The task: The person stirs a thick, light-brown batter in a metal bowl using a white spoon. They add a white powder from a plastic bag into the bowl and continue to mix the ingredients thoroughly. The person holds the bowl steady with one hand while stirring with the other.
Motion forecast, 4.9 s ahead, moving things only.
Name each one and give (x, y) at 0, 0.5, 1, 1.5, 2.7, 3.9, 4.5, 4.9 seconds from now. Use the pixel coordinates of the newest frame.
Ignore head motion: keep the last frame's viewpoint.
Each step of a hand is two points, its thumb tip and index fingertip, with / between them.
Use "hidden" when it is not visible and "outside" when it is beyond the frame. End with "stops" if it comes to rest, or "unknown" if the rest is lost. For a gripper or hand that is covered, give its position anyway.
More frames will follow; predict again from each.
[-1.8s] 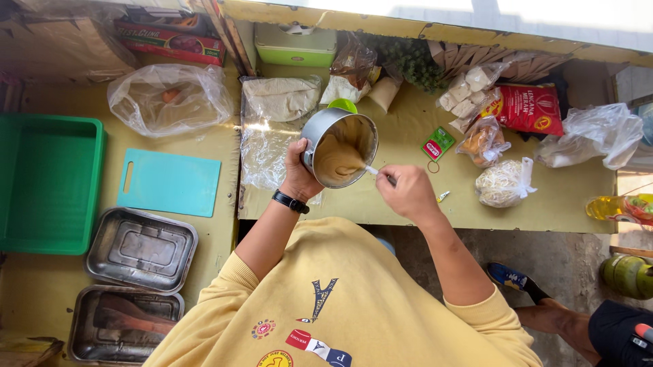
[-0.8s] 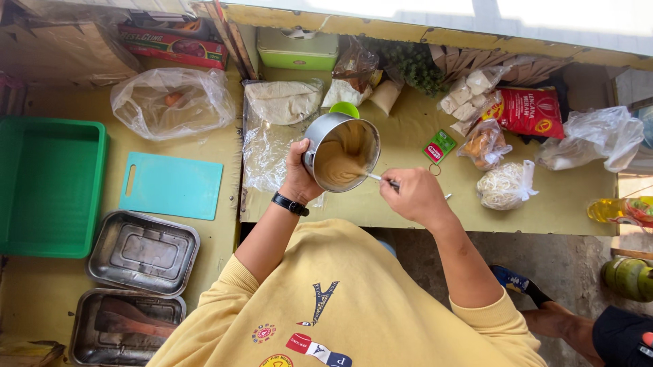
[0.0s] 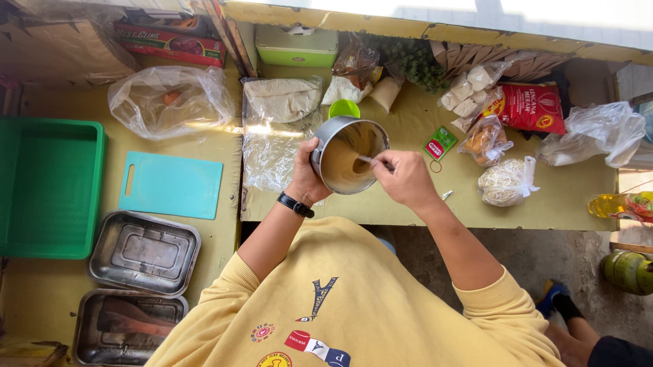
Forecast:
small metal pot of batter: (350, 155) (345, 150) (345, 153) (340, 149) (340, 149) (339, 147) (343, 148) (337, 146)
stirring spoon: (366, 159) (372, 152) (377, 156) (374, 157) (356, 186) (373, 167) (360, 186) (365, 178)
left hand: (313, 138)/(349, 135) (309, 139)/(339, 133) (310, 144)/(338, 135) (303, 145)/(332, 134) (308, 143)/(333, 132) (303, 140)/(332, 131) (308, 140)/(335, 132) (299, 142)/(332, 132)
right hand: (374, 165)/(374, 166) (379, 160)/(379, 162) (383, 162)/(383, 166) (379, 164)/(380, 168) (365, 190)/(365, 195) (378, 175)/(379, 179) (368, 189)/(367, 193) (372, 182)/(372, 187)

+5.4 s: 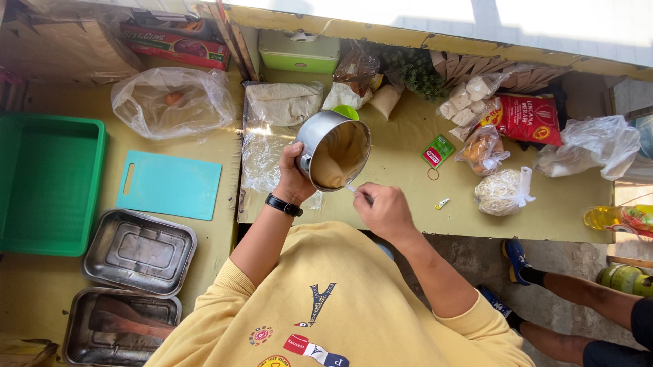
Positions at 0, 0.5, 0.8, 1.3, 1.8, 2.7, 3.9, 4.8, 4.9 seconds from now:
small metal pot of batter: (335, 150) (336, 150) (332, 153) (330, 151) (333, 152) (347, 175) (341, 172) (334, 159) (333, 163)
stirring spoon: (351, 188) (345, 187) (370, 167) (365, 175) (363, 178) (359, 161) (334, 166) (357, 193) (348, 200)
left hand: (297, 144)/(327, 134) (297, 142)/(327, 133) (295, 146)/(326, 136) (293, 146)/(324, 136) (301, 146)/(325, 137) (319, 143)/(353, 154) (313, 144)/(348, 154) (307, 145)/(331, 143) (302, 151)/(330, 147)
right hand: (357, 190)/(360, 193) (354, 189)/(355, 191) (374, 172)/(377, 176) (371, 180)/(373, 183) (371, 184)/(372, 187) (381, 151)/(371, 148) (361, 169)/(349, 159) (366, 204)/(362, 210) (359, 204)/(355, 211)

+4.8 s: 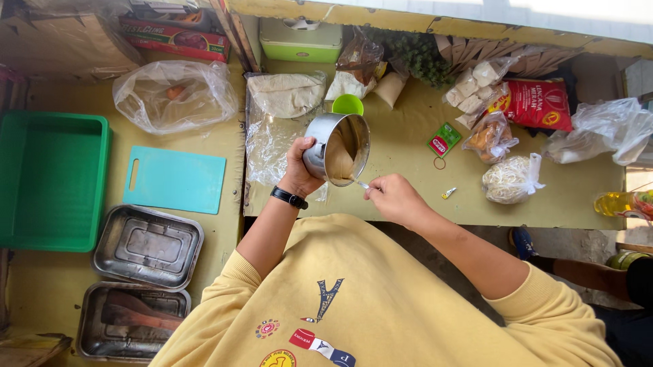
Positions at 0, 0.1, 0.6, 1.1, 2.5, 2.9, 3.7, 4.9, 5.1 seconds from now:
small metal pot of batter: (338, 149) (337, 152) (335, 152) (335, 151) (348, 155) stops
stirring spoon: (361, 183) (353, 190) (356, 184) (350, 183) (360, 176) (357, 183) (360, 178) (372, 142) (386, 166)
left hand: (310, 135)/(334, 132) (305, 140)/(333, 136) (303, 144)/(329, 136) (302, 147)/(330, 137) (314, 143)/(342, 138) (313, 142)/(344, 138) (308, 139)/(344, 137) (319, 134)/(354, 138) (313, 133)/(349, 135)
right hand: (371, 194)/(367, 200) (364, 194)/(360, 202) (370, 190)/(367, 198) (361, 189)/(361, 199) (365, 180)/(365, 192) (365, 183)/(368, 195) (368, 179)/(376, 185) (379, 147)/(387, 150) (395, 164)/(400, 167)

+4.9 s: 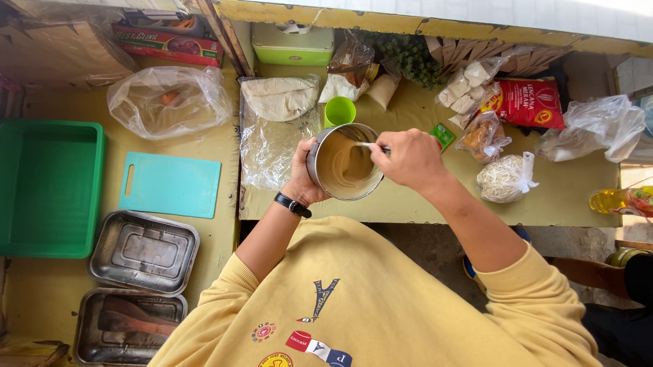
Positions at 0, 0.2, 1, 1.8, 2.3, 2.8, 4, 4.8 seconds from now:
small metal pot of batter: (346, 161) (342, 159) (343, 162) (335, 157) (335, 156) (336, 154) (343, 161) (334, 156)
stirring spoon: (365, 145) (379, 168) (359, 162) (369, 179) (365, 186) (367, 182) (357, 170) (357, 189)
left hand: (312, 137)/(348, 140) (306, 136)/(342, 137) (312, 141)/(345, 143) (307, 141)/(334, 139) (303, 142)/(333, 137) (302, 139)/(335, 133) (316, 143)/(341, 143) (305, 142)/(331, 138)
right hand: (371, 150)/(380, 152) (388, 166)/(393, 169) (368, 164)/(373, 165) (376, 184)/(381, 189) (371, 188)/(378, 194) (374, 184)/(379, 187) (365, 173)/(372, 179) (365, 189)/(372, 196)

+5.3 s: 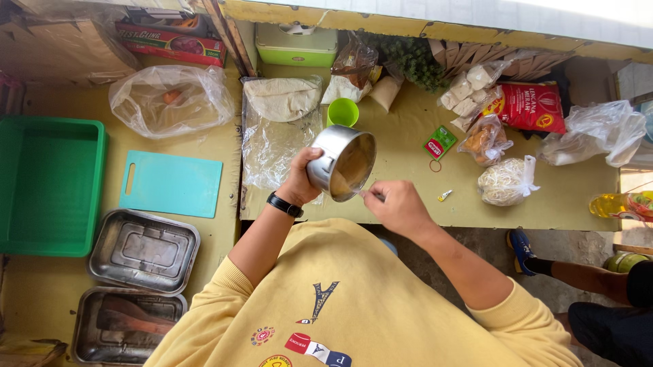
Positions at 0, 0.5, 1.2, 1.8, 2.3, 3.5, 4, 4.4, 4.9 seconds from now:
stirring spoon: (359, 192) (356, 193) (367, 159) (377, 169) (373, 179) (377, 161) (370, 174) (372, 182) (377, 163)
left hand: (317, 148)/(341, 144) (311, 148)/(336, 141) (319, 144)/(346, 145) (308, 146)/(337, 139) (305, 148)/(337, 137) (296, 148)/(340, 143) (303, 146)/(346, 142) (297, 142)/(344, 140) (310, 150)/(349, 146)
right hand: (365, 195)/(373, 200) (364, 195)/(370, 201) (373, 169)/(379, 174) (380, 177)/(385, 185) (378, 184)/(382, 190) (394, 169)/(406, 174) (386, 180)/(394, 185) (394, 188)/(397, 191) (396, 170)/(399, 170)

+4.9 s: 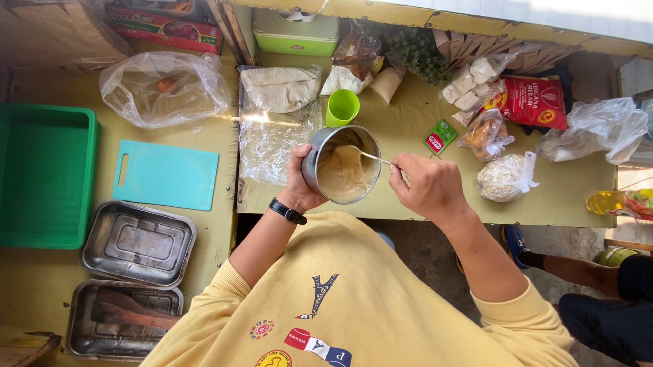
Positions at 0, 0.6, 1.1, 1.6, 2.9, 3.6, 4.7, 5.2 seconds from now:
small metal pot of batter: (343, 164) (338, 158) (339, 163) (338, 160) (330, 152) (336, 151) stops
stirring spoon: (375, 158) (360, 194) (372, 160) (374, 157) (363, 167) (345, 185) (370, 174) (362, 187)
left hand: (307, 143)/(347, 140) (308, 140)/(339, 139) (308, 138)/(343, 141) (304, 143)/(335, 139) (292, 147)/(328, 135) (300, 142)/(331, 133) (304, 141)/(334, 133) (307, 136)/(337, 131)
right hand: (395, 166)/(398, 166) (371, 200)/(372, 204) (394, 177)/(395, 174) (379, 168)/(379, 172) (372, 176)/(369, 187) (358, 191)/(355, 201) (379, 182)/(377, 191) (371, 191)/(370, 201)

